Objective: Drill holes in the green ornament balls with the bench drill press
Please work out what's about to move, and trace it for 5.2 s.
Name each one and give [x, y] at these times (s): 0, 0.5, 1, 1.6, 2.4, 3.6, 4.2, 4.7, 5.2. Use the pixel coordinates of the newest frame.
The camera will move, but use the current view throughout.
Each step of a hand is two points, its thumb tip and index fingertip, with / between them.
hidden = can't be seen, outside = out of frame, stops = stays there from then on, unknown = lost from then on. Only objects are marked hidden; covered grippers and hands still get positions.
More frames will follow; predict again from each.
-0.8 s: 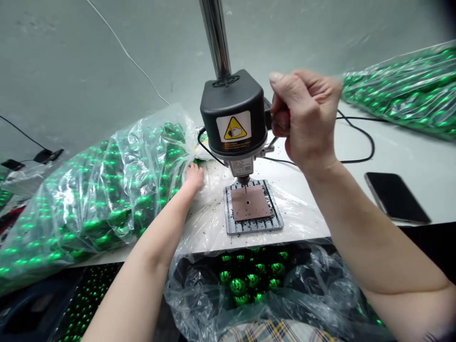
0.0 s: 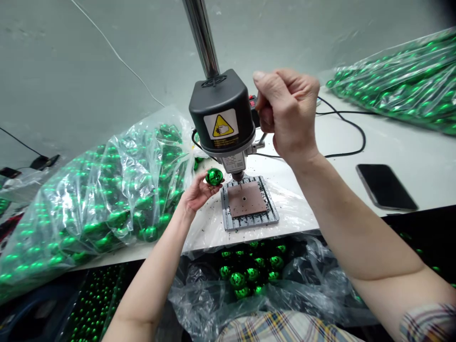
green ornament ball: [214, 177] [228, 188] [241, 191] [244, 194] [245, 193] [246, 187] stops
drill press lever with red knob: [265, 134] [265, 135] [265, 134] [265, 134] [269, 147] [266, 142] [258, 141] stops
left hand: [211, 171]/[214, 169] [230, 192]/[220, 183] [245, 200]/[237, 185] [251, 201]/[238, 187] [253, 201]/[241, 188] [195, 221]/[179, 231] [259, 69]/[248, 63] unknown
right hand: [249, 61]/[265, 112] [247, 58]/[266, 111] [249, 53]/[267, 109] [247, 68]/[266, 110] [263, 124]/[277, 160] [267, 120]/[273, 158] [265, 118]/[277, 158] [264, 120]/[279, 158] [264, 122]/[274, 158]

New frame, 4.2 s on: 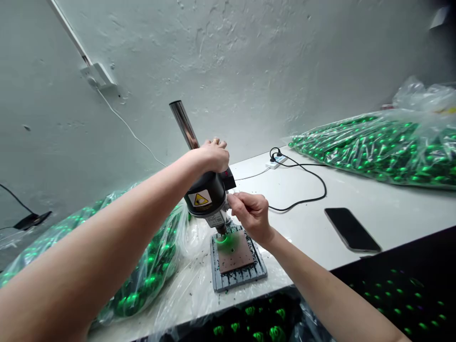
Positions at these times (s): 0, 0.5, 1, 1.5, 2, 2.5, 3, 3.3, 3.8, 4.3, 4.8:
drill press lever with red knob: [232, 204] [232, 205] [234, 203] [234, 204] [235, 204] [235, 206] [235, 206] [235, 206] [234, 186] stops
right hand: [228, 197]/[242, 220] [228, 198]/[243, 220] [229, 199]/[240, 219] [229, 199]/[239, 220] [230, 199]/[239, 221] [230, 198]/[239, 220] [231, 198]/[239, 220] [230, 197]/[239, 220] [248, 200]/[247, 195] [225, 237]/[233, 223] [223, 249]/[227, 235]

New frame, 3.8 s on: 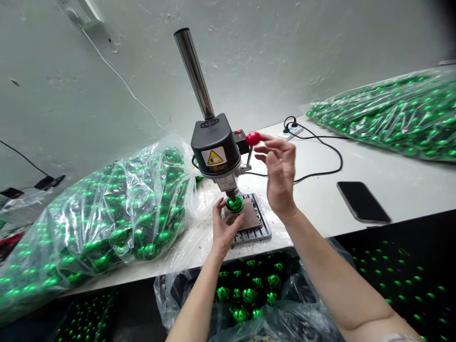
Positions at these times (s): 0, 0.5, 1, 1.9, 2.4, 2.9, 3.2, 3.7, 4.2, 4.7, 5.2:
green ornament ball: [234, 204] [231, 206] [231, 207] [231, 209] [229, 212] [228, 209] [228, 209] [229, 207] [229, 213] stops
left hand: [240, 215]/[225, 201] [200, 234]/[200, 225] [204, 235]/[206, 229] [205, 235]/[209, 232] [205, 236]/[210, 234] [206, 236]/[210, 234] [216, 230]/[215, 222] [243, 208]/[233, 198] [219, 229]/[212, 220] [229, 218]/[225, 209] [221, 229]/[217, 220]
right hand: [267, 160]/[265, 155] [233, 201]/[241, 189] [230, 212]/[234, 201] [228, 213]/[237, 202] [227, 214]/[238, 202] [227, 213]/[237, 199] [228, 213]/[238, 200] [230, 213]/[238, 201] [227, 213]/[239, 207] [232, 215]/[241, 199] [231, 216]/[240, 196]

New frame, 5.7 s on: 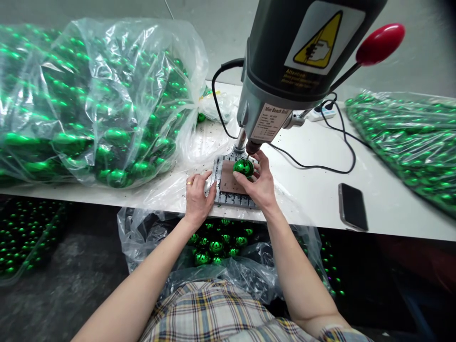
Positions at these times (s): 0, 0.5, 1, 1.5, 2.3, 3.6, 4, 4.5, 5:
green ornament ball: [244, 169] [242, 170] [242, 172] [245, 177] [215, 204] [209, 209] [208, 210] [212, 212] [214, 213]
left hand: [213, 183]/[213, 174] [214, 184]/[213, 174] [214, 184]/[213, 175] [213, 184]/[212, 174] [206, 193]/[217, 189] [196, 196]/[211, 194] [193, 203]/[205, 193] [201, 207]/[207, 194] [202, 205]/[210, 197]
right hand: [233, 173]/[252, 151] [233, 174]/[252, 151] [232, 175]/[253, 152] [231, 179]/[249, 154] [215, 225]/[234, 187] [206, 226]/[220, 201] [212, 227]/[222, 208] [222, 230]/[225, 224] [226, 210]/[223, 204]

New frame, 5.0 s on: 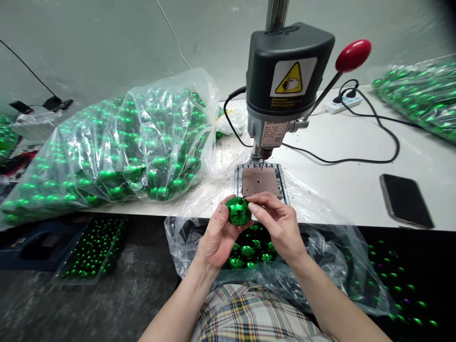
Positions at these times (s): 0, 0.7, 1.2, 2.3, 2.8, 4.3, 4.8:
green ornament ball: [239, 211] [240, 213] [242, 214] [246, 216] [246, 217] hidden hidden
open clear plastic bag holding green balls: [253, 261] [253, 261] [253, 261] [253, 261] [253, 261] [253, 261] [260, 284]
left hand: [228, 204]/[234, 199] [229, 203]/[236, 201] [235, 209]/[238, 202] [241, 212]/[243, 203] [239, 212]/[242, 202] [225, 293]/[224, 269] [226, 299]/[213, 304]
right hand: [248, 207]/[246, 203] [247, 209]/[244, 201] [245, 218]/[244, 204] [249, 217]/[248, 204] [250, 219]/[246, 204] unknown

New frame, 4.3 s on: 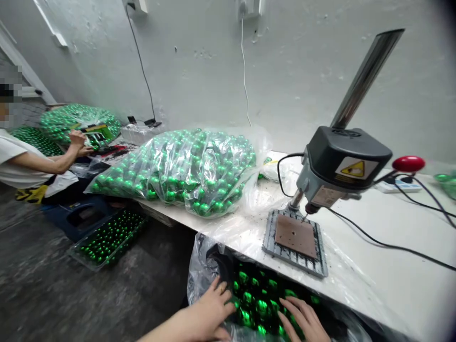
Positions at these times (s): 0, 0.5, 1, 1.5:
open clear plastic bag holding green balls: [260, 306] outside [271, 300] [258, 302]
left hand: [229, 339]/[233, 309] [253, 330]/[233, 332] [241, 282]/[231, 269] unknown

